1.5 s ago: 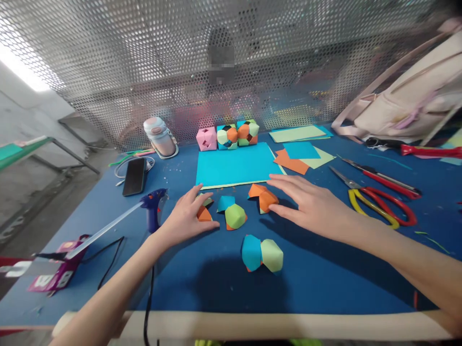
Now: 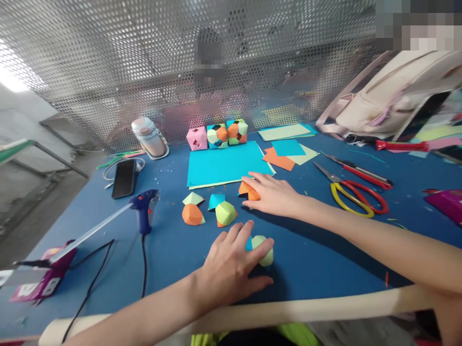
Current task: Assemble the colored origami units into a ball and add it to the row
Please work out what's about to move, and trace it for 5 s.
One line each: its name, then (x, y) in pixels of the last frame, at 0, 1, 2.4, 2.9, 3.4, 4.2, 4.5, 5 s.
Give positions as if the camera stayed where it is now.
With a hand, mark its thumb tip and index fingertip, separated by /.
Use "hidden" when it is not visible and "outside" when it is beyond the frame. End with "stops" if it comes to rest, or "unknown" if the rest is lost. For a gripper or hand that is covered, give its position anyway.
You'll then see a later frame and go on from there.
blue and green origami unit: (261, 250) (226, 219) (233, 242) (230, 247) (231, 248) (229, 260) stops
orange origami unit: (250, 192) (265, 206) (256, 241) (259, 248) stops
left hand: (265, 282)/(271, 242) (225, 205)/(226, 201) (227, 247)/(221, 224) (226, 243)/(220, 223) (223, 249)/(225, 229) (244, 284)/(231, 238) (238, 283)/(232, 241) (241, 287)/(237, 244)
right hand: (245, 201)/(243, 178) (263, 198)/(253, 185) (265, 247)/(250, 219) (261, 243)/(247, 220) (262, 243)/(247, 222) (263, 238)/(251, 234) (262, 238)/(252, 236) (262, 237)/(253, 237)

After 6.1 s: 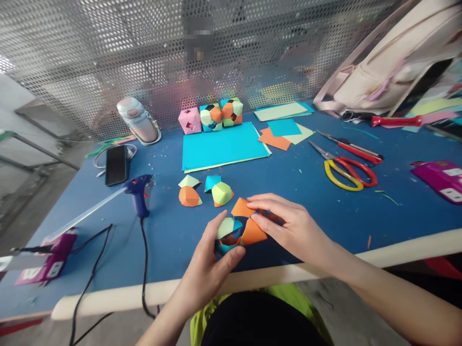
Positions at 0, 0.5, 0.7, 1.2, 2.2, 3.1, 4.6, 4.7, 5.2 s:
blue and green origami unit: (227, 235) (224, 231) (223, 231) (223, 232) (224, 232) (223, 233) (218, 237) stops
orange origami unit: (248, 222) (247, 223) (246, 224) (244, 226) (244, 228) (245, 236) (243, 243) stops
left hand: (239, 246)/(228, 212) (239, 244)/(221, 212) (236, 241)/(220, 211) (232, 241)/(218, 214) (234, 243)/(219, 214) (238, 242)/(223, 219) (248, 255)/(226, 221) (245, 256)/(225, 222) (241, 259)/(223, 221)
right hand: (255, 214)/(244, 210) (253, 219)/(241, 208) (252, 219)/(242, 212) (250, 224)/(243, 216) (246, 233)/(231, 219) (245, 220)/(227, 217) (246, 278)/(223, 211) (252, 297)/(222, 212) (242, 280)/(221, 213)

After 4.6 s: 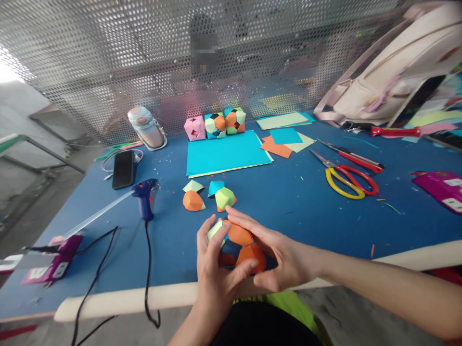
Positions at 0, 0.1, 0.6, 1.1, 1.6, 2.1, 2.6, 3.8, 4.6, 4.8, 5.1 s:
blue and green origami unit: (222, 240) (222, 241) (222, 240) (225, 242) (227, 244) (226, 252) (227, 254) (222, 236) hidden hidden hidden
orange origami unit: (246, 247) (246, 248) (245, 246) (246, 237) (250, 236) (254, 246) (259, 248) (243, 234) (229, 238) (226, 235) (223, 233)
left hand: (251, 260)/(230, 225) (248, 261)/(229, 227) (245, 263)/(227, 225) (226, 252)/(214, 215) (216, 250)/(218, 225) (215, 266)/(219, 235) (235, 287)/(217, 227) (226, 254)/(224, 216) (248, 251)/(230, 214) (239, 245)/(229, 213) (234, 243)/(227, 212)
right hand: (249, 282)/(227, 215) (255, 302)/(226, 217) (245, 285)/(225, 218) (247, 261)/(229, 211) (247, 258)/(232, 211) (246, 276)/(236, 218) (255, 284)/(242, 219) (241, 264)/(224, 211) (228, 263)/(216, 205) (229, 266)/(214, 203) (225, 263)/(211, 202)

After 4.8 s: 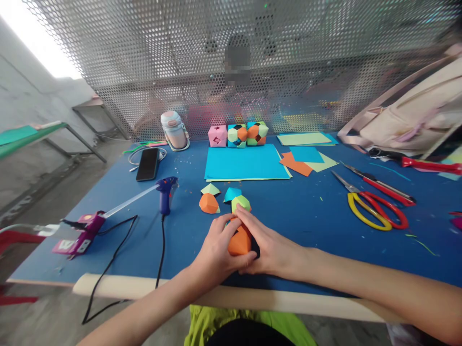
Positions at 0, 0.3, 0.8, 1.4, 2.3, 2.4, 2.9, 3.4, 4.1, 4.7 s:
blue and green origami unit: (238, 200) (238, 200) (238, 200) (233, 198) (234, 187) (235, 185) (237, 185) (235, 187) stops
left hand: (252, 254)/(245, 220) (247, 250)/(243, 218) (221, 215)/(224, 208) (213, 216)/(221, 190) (217, 207)/(220, 182) (217, 208)/(220, 182) (217, 208)/(219, 181) (220, 211)/(220, 182) (225, 208)/(221, 182) (223, 205)/(219, 185)
right hand: (240, 272)/(232, 208) (237, 269)/(229, 206) (252, 230)/(240, 205) (239, 212)/(222, 190) (233, 194)/(228, 186) (235, 188)/(232, 182) (238, 181)/(237, 175) (236, 181)/(235, 177) (236, 181)/(236, 177) (234, 190)/(229, 182)

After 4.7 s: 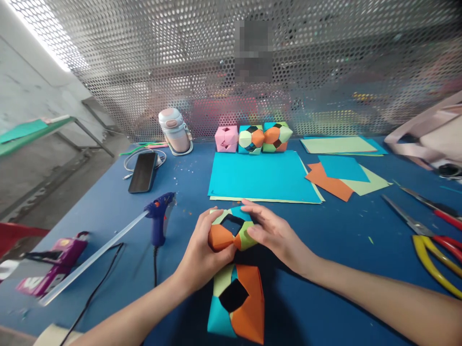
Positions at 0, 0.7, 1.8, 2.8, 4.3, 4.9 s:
blue and green origami unit: (245, 227) (245, 224) (244, 225) (242, 228) (241, 228) (232, 227)
left hand: (229, 242)/(226, 213) (228, 244)/(225, 213) (238, 245)/(218, 206) (238, 244)/(222, 211) (236, 243)/(231, 210) (229, 226)/(230, 206)
right hand: (246, 229)/(239, 211) (249, 244)/(234, 228) (244, 244)/(228, 220) (241, 244)/(232, 213) (243, 248)/(231, 207) (230, 226)/(222, 200)

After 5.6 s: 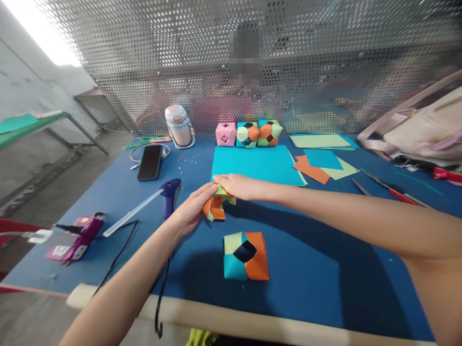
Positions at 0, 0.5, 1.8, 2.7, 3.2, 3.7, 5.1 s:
blue and green origami unit: (233, 257) (233, 257) (233, 257) (233, 257) (233, 257) (233, 257) (282, 198)
orange origami unit: (257, 258) (257, 258) (257, 258) (257, 258) (257, 258) (257, 258) (302, 210)
orange and green origami unit: (213, 209) (212, 214) (206, 206) (204, 205) (202, 205) (203, 206) (231, 228)
blue and green origami unit: (225, 194) (227, 200) (221, 200) (219, 196) (218, 196) (220, 197) (248, 221)
left hand: (219, 185)/(226, 183) (214, 187)/(228, 195) (200, 185)/(212, 188) (195, 181)/(212, 184) (194, 181)/(210, 184) (196, 182)/(212, 185) (224, 214)/(228, 205)
right hand: (208, 179)/(212, 191) (202, 180)/(210, 198) (210, 227)/(207, 182) (237, 251)/(222, 199) (236, 287)/(223, 259) (241, 299)/(219, 255) (282, 195)/(271, 182)

